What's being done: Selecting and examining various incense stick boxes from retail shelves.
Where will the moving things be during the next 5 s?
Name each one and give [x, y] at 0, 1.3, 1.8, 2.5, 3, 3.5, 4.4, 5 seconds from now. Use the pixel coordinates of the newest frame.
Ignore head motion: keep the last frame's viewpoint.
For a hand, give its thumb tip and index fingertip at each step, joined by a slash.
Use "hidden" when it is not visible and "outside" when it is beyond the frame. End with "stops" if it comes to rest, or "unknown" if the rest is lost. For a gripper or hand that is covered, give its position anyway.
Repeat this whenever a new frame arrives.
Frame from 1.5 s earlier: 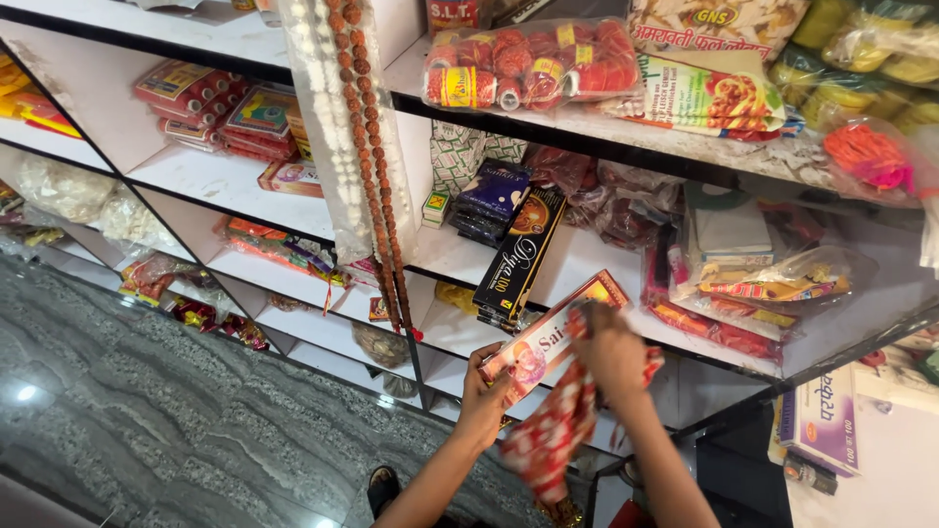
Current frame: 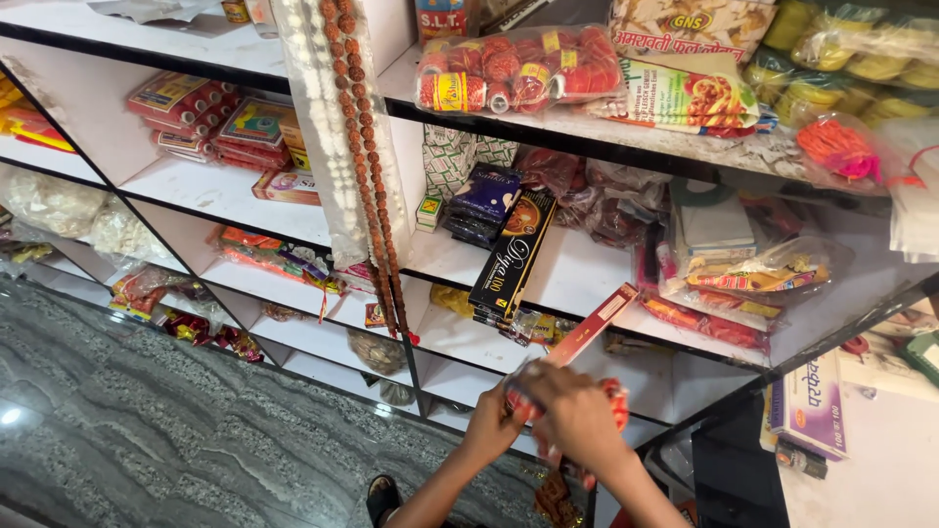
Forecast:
pink and red Sai-100 incense box: [575, 342] [552, 350] [545, 349] [563, 368] [544, 382] [546, 374] [551, 356] [547, 358]
red and white patterned cloth: [575, 415] [602, 372] [594, 371] [556, 437] [629, 395] [619, 397] [619, 373] [620, 349]
left hand: [524, 411]/[525, 388] [515, 394]/[505, 366] [505, 384]/[497, 372] [498, 396]/[501, 390] [475, 402]/[477, 385] [479, 396]/[477, 375] [509, 385]/[501, 371] [509, 389]/[502, 378]
right hand: [546, 404]/[531, 370] [570, 350]/[573, 320] [584, 327]/[595, 301] [584, 404]/[576, 377] [662, 358]/[672, 346] [633, 363]/[650, 352] [551, 347]/[581, 332] [577, 316]/[599, 306]

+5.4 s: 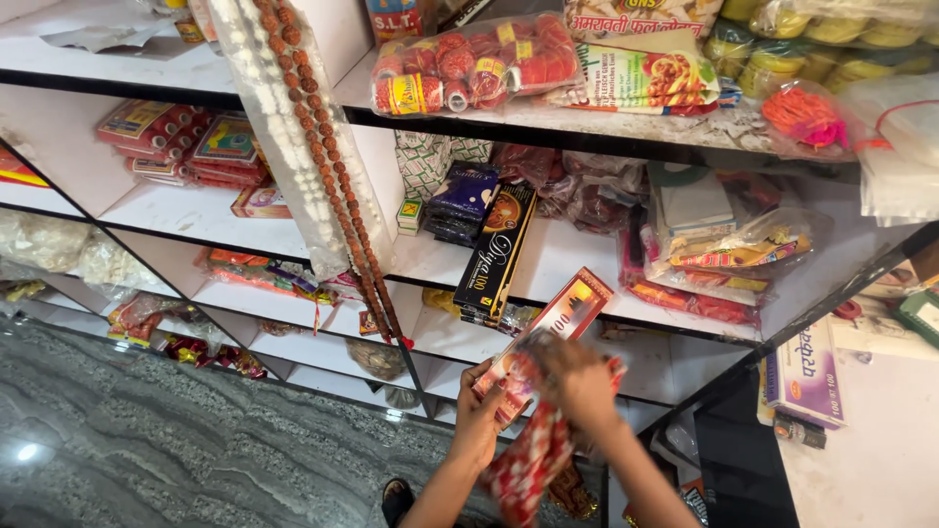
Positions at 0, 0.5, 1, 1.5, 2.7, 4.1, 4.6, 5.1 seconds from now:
red and white patterned cloth: [540, 437] [573, 395] [532, 418] [562, 396] [584, 330] [614, 351] [569, 390] [523, 433]
left hand: [502, 384]/[490, 367] [506, 386]/[494, 364] [518, 400]/[506, 366] [516, 410]/[502, 372] [518, 396]/[507, 365] [493, 380]/[484, 369] stops
right hand: [537, 371]/[541, 345] [547, 379]/[549, 355] [534, 407]/[534, 372] [530, 371]/[532, 347] [572, 291]/[581, 268] [560, 328]/[568, 303] [556, 337]/[562, 309] [525, 394]/[525, 361]

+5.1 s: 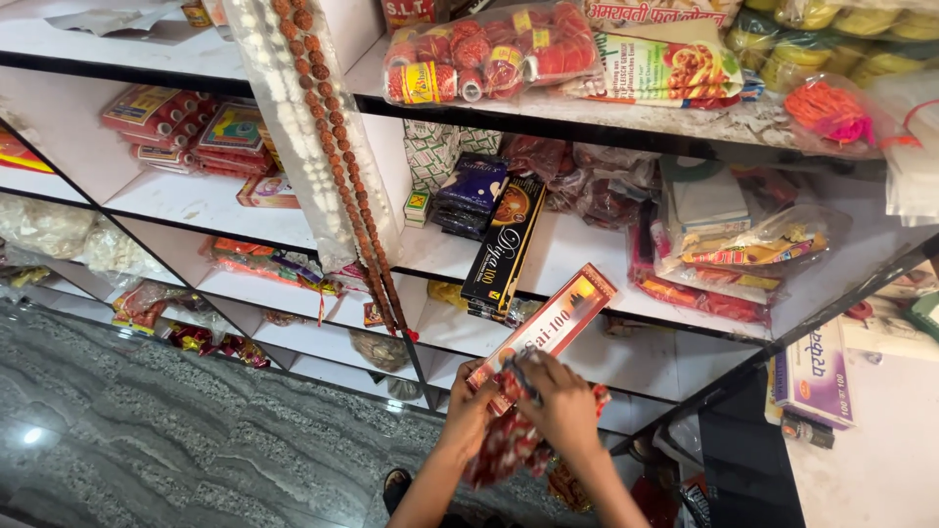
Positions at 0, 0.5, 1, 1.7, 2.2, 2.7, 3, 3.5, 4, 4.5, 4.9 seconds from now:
pink and red Sai-100 incense box: [543, 337] [546, 350] [549, 338] [545, 343] [559, 336] [565, 346] [563, 348] [549, 344] [555, 338] stops
red and white patterned cloth: [525, 431] [571, 373] [546, 446] [584, 357] [515, 446] [564, 414] [562, 416] [569, 401] [543, 425] [606, 357] [546, 421]
left hand: [495, 379]/[487, 365] [490, 380]/[501, 378] [504, 389]/[496, 363] [508, 404]/[511, 373] [504, 407]/[513, 369] [516, 417]/[533, 397] [544, 442]/[535, 381] [532, 406]/[479, 348] [532, 406]/[492, 343] stops
right hand: [527, 392]/[528, 359] [578, 343]/[589, 317] [546, 406]/[537, 371] [587, 308]/[598, 283] [533, 376]/[543, 343] [573, 358]/[575, 351] [573, 359]/[575, 352] [584, 359]/[608, 359] [535, 384]/[528, 352] [563, 332]/[568, 302] [538, 362]/[539, 333]

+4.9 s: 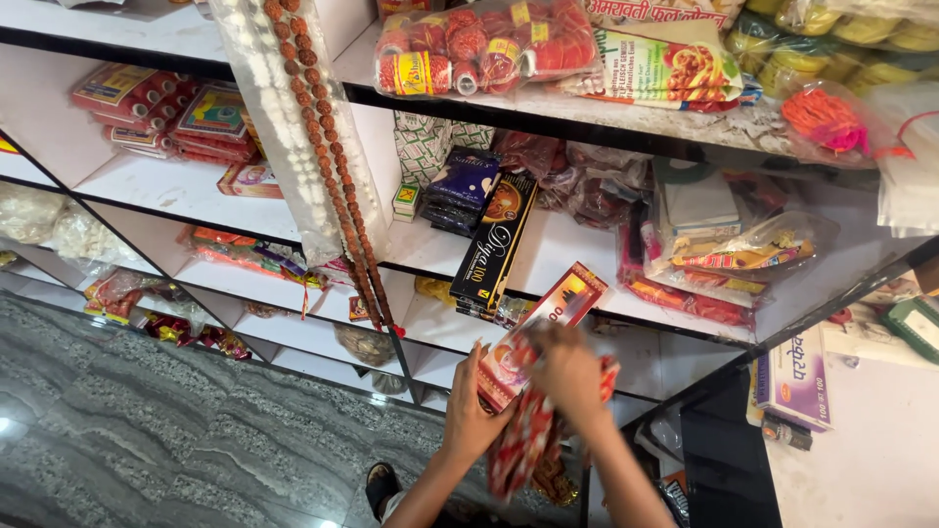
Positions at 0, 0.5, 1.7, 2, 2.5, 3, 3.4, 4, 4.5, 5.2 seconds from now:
pink and red Sai-100 incense box: [538, 336] [538, 338] [539, 327] [535, 329] [534, 328] [536, 326] [534, 322] [549, 344] [490, 369] [487, 343]
red and white patterned cloth: [533, 422] [575, 374] [557, 357] [576, 341] [591, 320] [582, 332] [528, 384] [535, 417] [539, 419] [621, 396]
left hand: [519, 403]/[475, 342] [522, 402]/[477, 343] [499, 372]/[483, 340] [492, 368]/[481, 348] [482, 365]/[476, 351] [475, 365]/[472, 351] [492, 373]/[480, 347] [505, 411]/[479, 356] [484, 365]/[463, 288] [412, 341]/[410, 330]
right hand: [526, 362]/[528, 333] [541, 344]/[544, 313] [574, 311]/[596, 280] [553, 330]/[569, 296] [594, 290]/[616, 270] [606, 289]/[611, 283] [546, 360]/[567, 330] [536, 377]/[542, 372] [520, 430]/[523, 381] [647, 373]/[688, 364]

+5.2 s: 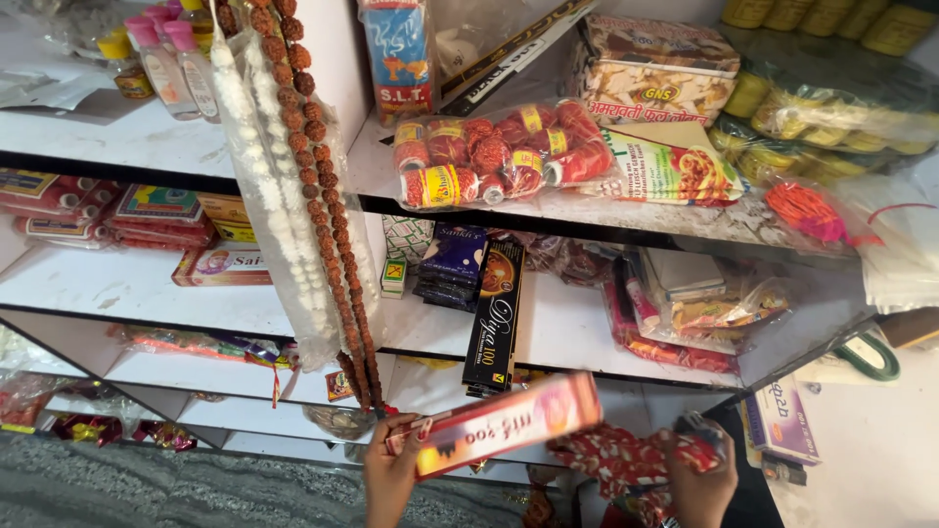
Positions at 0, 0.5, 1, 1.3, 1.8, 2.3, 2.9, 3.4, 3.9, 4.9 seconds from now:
pink and red Sai-100 incense box: [502, 425] [552, 402] [542, 400] [545, 394] [543, 401] [543, 389] stops
red and white patterned cloth: [638, 462] [574, 439] [588, 409] [603, 410] [613, 385] [543, 471] [587, 409] [592, 396] [543, 469] [598, 382]
left hand: [424, 434]/[419, 421] [502, 437]/[489, 423] [506, 434]/[488, 422] [505, 433]/[488, 421] [507, 433]/[491, 421] [503, 435]/[487, 419] [503, 428]/[488, 416] [507, 429]/[494, 418] [505, 435]/[488, 417] [503, 445]/[492, 405]
right hand: [660, 436]/[696, 422] [558, 438]/[601, 413] [584, 360]/[587, 338] [550, 399]/[551, 373] [581, 361]/[588, 337] [526, 442]/[528, 409] [562, 391]/[571, 364] [581, 368]/[593, 343] [554, 437]/[548, 401] [575, 364]/[586, 336]

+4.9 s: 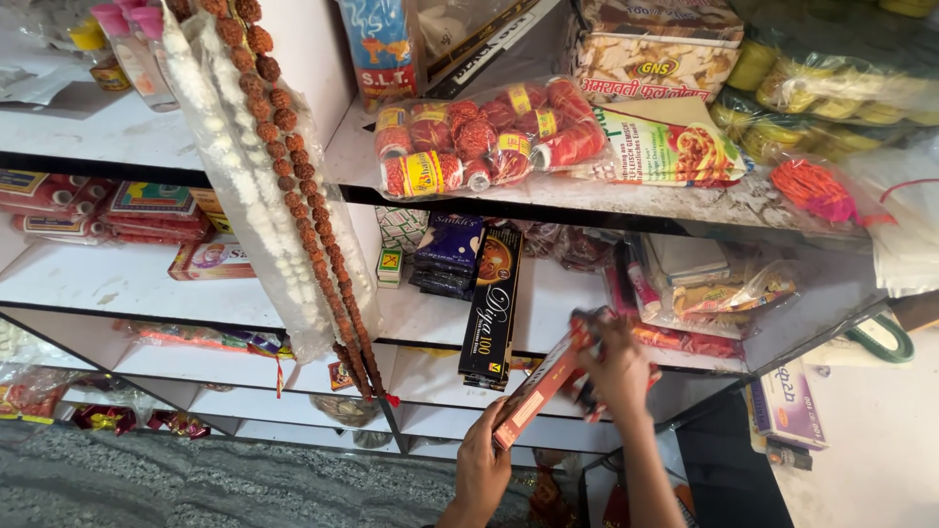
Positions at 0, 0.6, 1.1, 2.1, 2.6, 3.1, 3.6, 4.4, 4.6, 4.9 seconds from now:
red and white patterned cloth: [605, 374] [582, 383] [540, 458] [552, 454] [593, 397] [562, 460] [561, 470] [600, 364] [594, 366] [579, 365]
left hand: [507, 438]/[495, 398] [520, 439]/[506, 405] [516, 428]/[502, 394] [517, 429]/[507, 399] [517, 427]/[505, 399] [522, 431]/[511, 393] [521, 423]/[519, 395] [503, 411]/[522, 407] [502, 410]/[512, 393] [513, 415]/[522, 398]
right hand: [581, 356]/[591, 327] [568, 368]/[583, 335] [541, 432]/[538, 389] [545, 412]/[549, 378] [554, 376]/[566, 346] [563, 422]/[564, 386] [573, 432]/[572, 397] [574, 321]/[592, 296] [573, 320]/[592, 297] [561, 342]/[578, 318]

